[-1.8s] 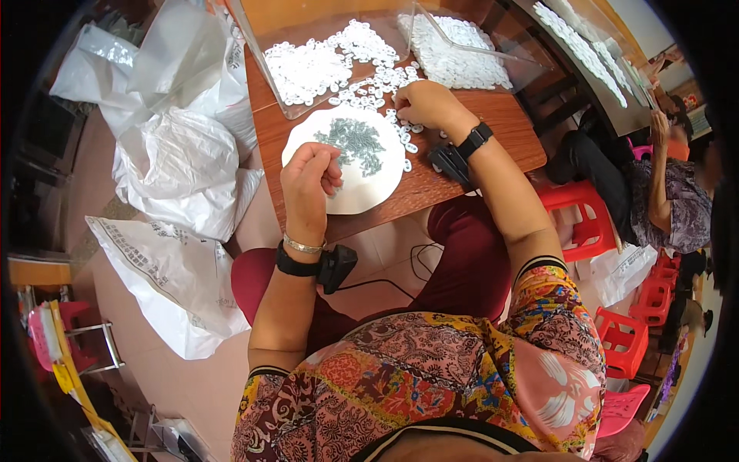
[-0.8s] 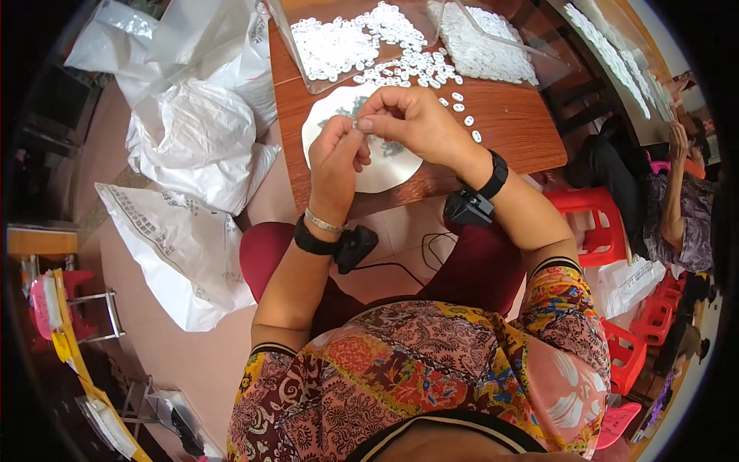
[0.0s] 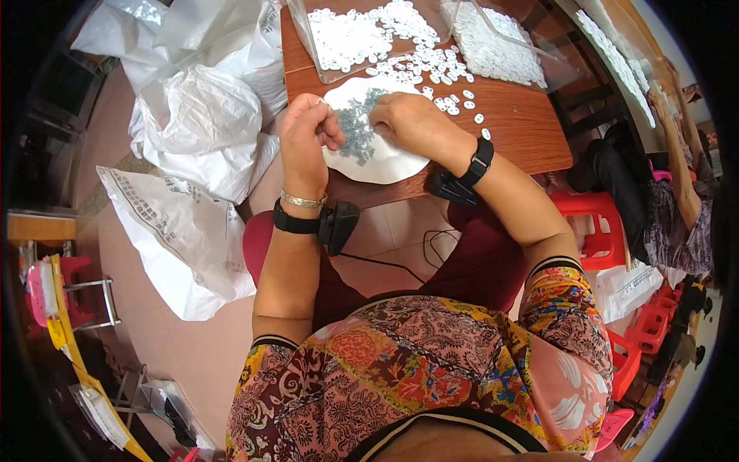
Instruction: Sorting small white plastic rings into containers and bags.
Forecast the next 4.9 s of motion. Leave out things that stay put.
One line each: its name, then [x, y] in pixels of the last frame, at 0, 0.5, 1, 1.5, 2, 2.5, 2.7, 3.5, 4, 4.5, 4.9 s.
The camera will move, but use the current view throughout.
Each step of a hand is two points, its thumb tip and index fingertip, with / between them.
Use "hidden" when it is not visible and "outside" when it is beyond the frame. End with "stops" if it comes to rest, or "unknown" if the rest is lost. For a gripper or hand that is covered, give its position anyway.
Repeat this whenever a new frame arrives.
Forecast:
white oval plastic base piece: [320, 102] [335, 104] [371, 116] [378, 120] [380, 122] [380, 124] [373, 118] [376, 119] [369, 111] [395, 72] [382, 84]
white oval two-hole plastic cover: hidden hidden hidden hidden hidden hidden hidden [470, 82] [383, 85] [410, 48] [393, 74]
left hand: [320, 104]/[328, 115] [337, 107]/[342, 117] [373, 119]/[375, 132] [379, 123]/[381, 137] [380, 125]/[380, 138] [382, 128]/[383, 140] [375, 124]/[378, 134] [374, 122]/[376, 133] [363, 111]/[375, 117] [388, 68]/[397, 79] [375, 83]/[385, 90]
right hand: [381, 126]/[376, 121] [385, 115]/[392, 117] [385, 104]/[387, 112] [388, 110]/[390, 117] [388, 116]/[392, 119] [392, 118]/[398, 120] [445, 75]/[446, 75] [467, 93]/[472, 88] [395, 82]/[383, 75] [430, 49]/[411, 38] [410, 76]/[397, 72]

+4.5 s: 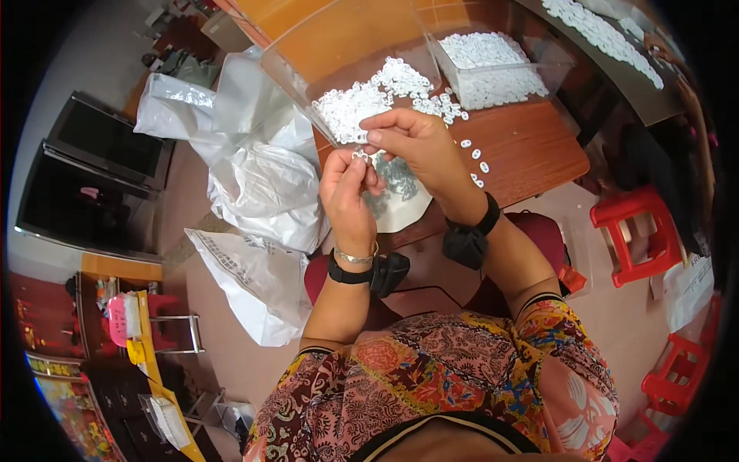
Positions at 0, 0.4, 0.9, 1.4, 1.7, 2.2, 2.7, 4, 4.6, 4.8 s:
white oval plastic base piece: [360, 156] [356, 167] [362, 174] [364, 179] [360, 180] [361, 179] [366, 182] [421, 43] hidden hidden
white oval two-hole plastic cover: [363, 136] [360, 158] [365, 159] [364, 165] [360, 174] [362, 175] [366, 179] [421, 41] hidden hidden
left hand: [353, 156]/[364, 160] [349, 168]/[361, 169] [360, 177]/[366, 182] [359, 181]/[366, 188] [356, 183]/[364, 189] [354, 180]/[364, 188] [352, 178]/[367, 184] [339, 188]/[356, 186] [340, 196]/[354, 196] [340, 195]/[354, 195]
right hand: [375, 132]/[364, 126] [370, 156]/[365, 154] [375, 158]/[369, 151] [373, 165]/[369, 161] [368, 176]/[365, 172] [370, 181]/[368, 175] [374, 187]/[367, 173] [406, 76]/[408, 59] [431, 135]/[430, 132] [432, 134]/[432, 134]

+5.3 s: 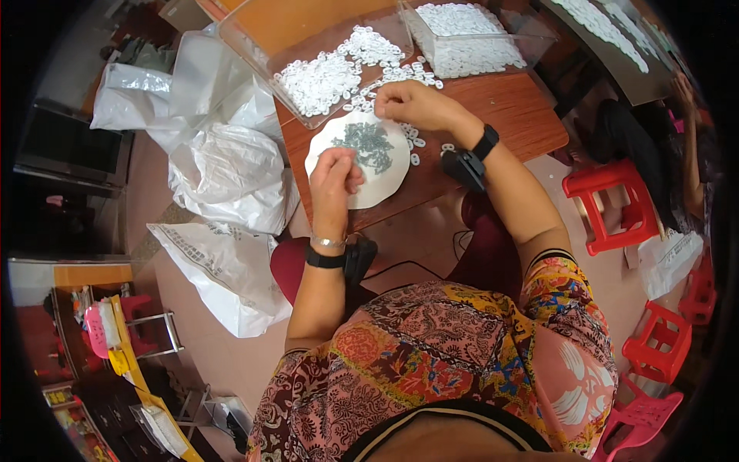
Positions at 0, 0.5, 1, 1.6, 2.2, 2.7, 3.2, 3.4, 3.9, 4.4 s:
white oval plastic base piece: [375, 112] [349, 144] [354, 153] [340, 155] [316, 166] [328, 167] [339, 166] stops
left hand: [345, 156]/[355, 156] [343, 149]/[351, 158] [341, 150]/[358, 159] [339, 155]/[350, 163] [315, 168]/[324, 174] [327, 166]/[334, 175] [337, 167]/[346, 176] stops
right hand: [381, 113]/[385, 115] [358, 143]/[353, 143] [358, 149]/[361, 146] [353, 156]/[351, 150] [365, 161]/[368, 160] [357, 150]/[356, 149] [344, 147]/[349, 154] [340, 150]/[349, 159] stops

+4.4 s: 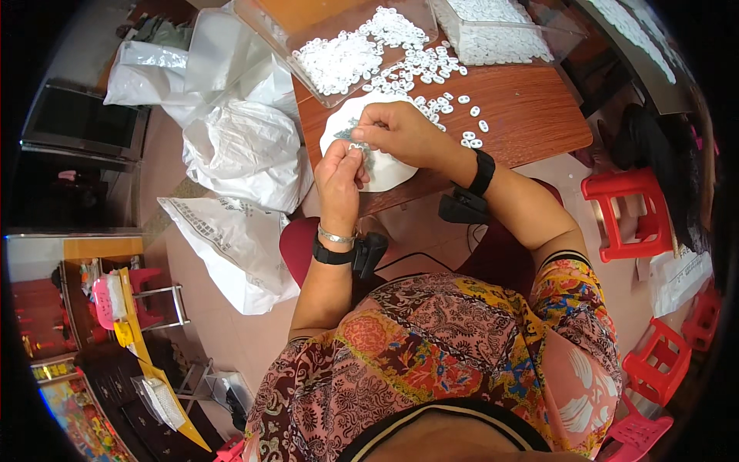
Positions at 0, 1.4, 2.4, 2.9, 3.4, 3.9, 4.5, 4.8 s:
white oval two-hole plastic cover: hidden hidden hidden [466, 83] [426, 78] [372, 127] [363, 141] [366, 138]
right hand: [356, 134]/[368, 140] [359, 141]/[373, 145] [363, 146]/[370, 144] [470, 93]/[470, 84] [435, 88]/[431, 84] [382, 123]/[360, 117] [366, 147]/[338, 130] [372, 136]/[349, 127]

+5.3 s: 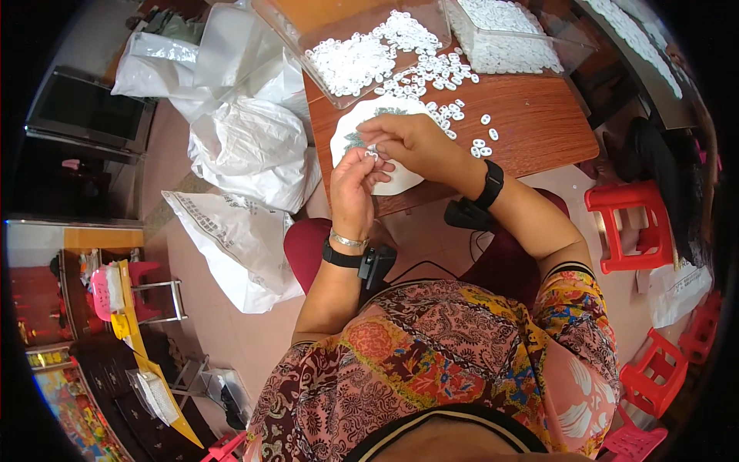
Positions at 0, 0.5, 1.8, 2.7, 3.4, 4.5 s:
right hand: [380, 144]/[362, 131] [384, 150]/[366, 146] [383, 140]/[373, 136] [381, 143]/[371, 140] [381, 158]/[370, 149] [372, 170]/[366, 158]

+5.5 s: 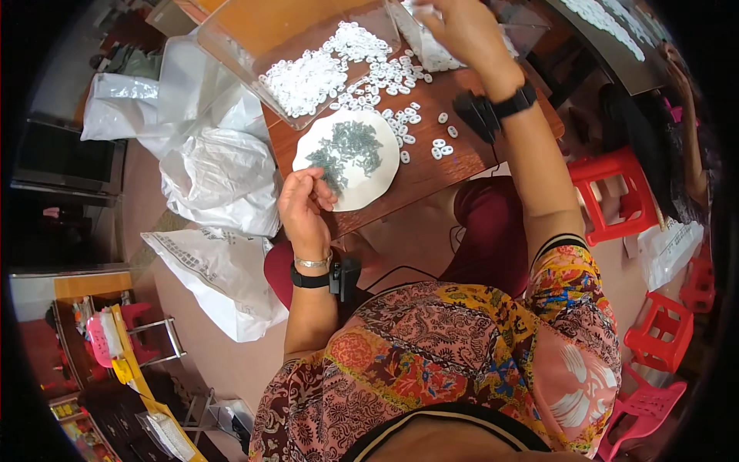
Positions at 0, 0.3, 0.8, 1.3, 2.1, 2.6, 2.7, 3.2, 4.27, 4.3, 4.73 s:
white oval plastic base piece: hidden hidden hidden hidden hidden [404, 102] [395, 98] [379, 106] [326, 176] stops
left hand: [302, 176]/[317, 173] [310, 174]/[326, 172] [315, 171]/[328, 170] [319, 170]/[332, 171] [319, 173]/[332, 173] [321, 174]/[335, 174] [320, 175]/[334, 175] [318, 177]/[333, 176] [325, 178]/[334, 186] [323, 178]/[331, 186] [321, 177]/[327, 187]
right hand: [416, 21]/[420, 9] [411, 105]/[411, 99] [365, 166]/[366, 159] [354, 160]/[352, 159] [396, 104]/[396, 96] [405, 102]/[407, 97] [400, 102]/[401, 98] [383, 111]/[386, 109] [351, 171]/[347, 167] [355, 169]/[352, 164] [366, 168]/[369, 165]

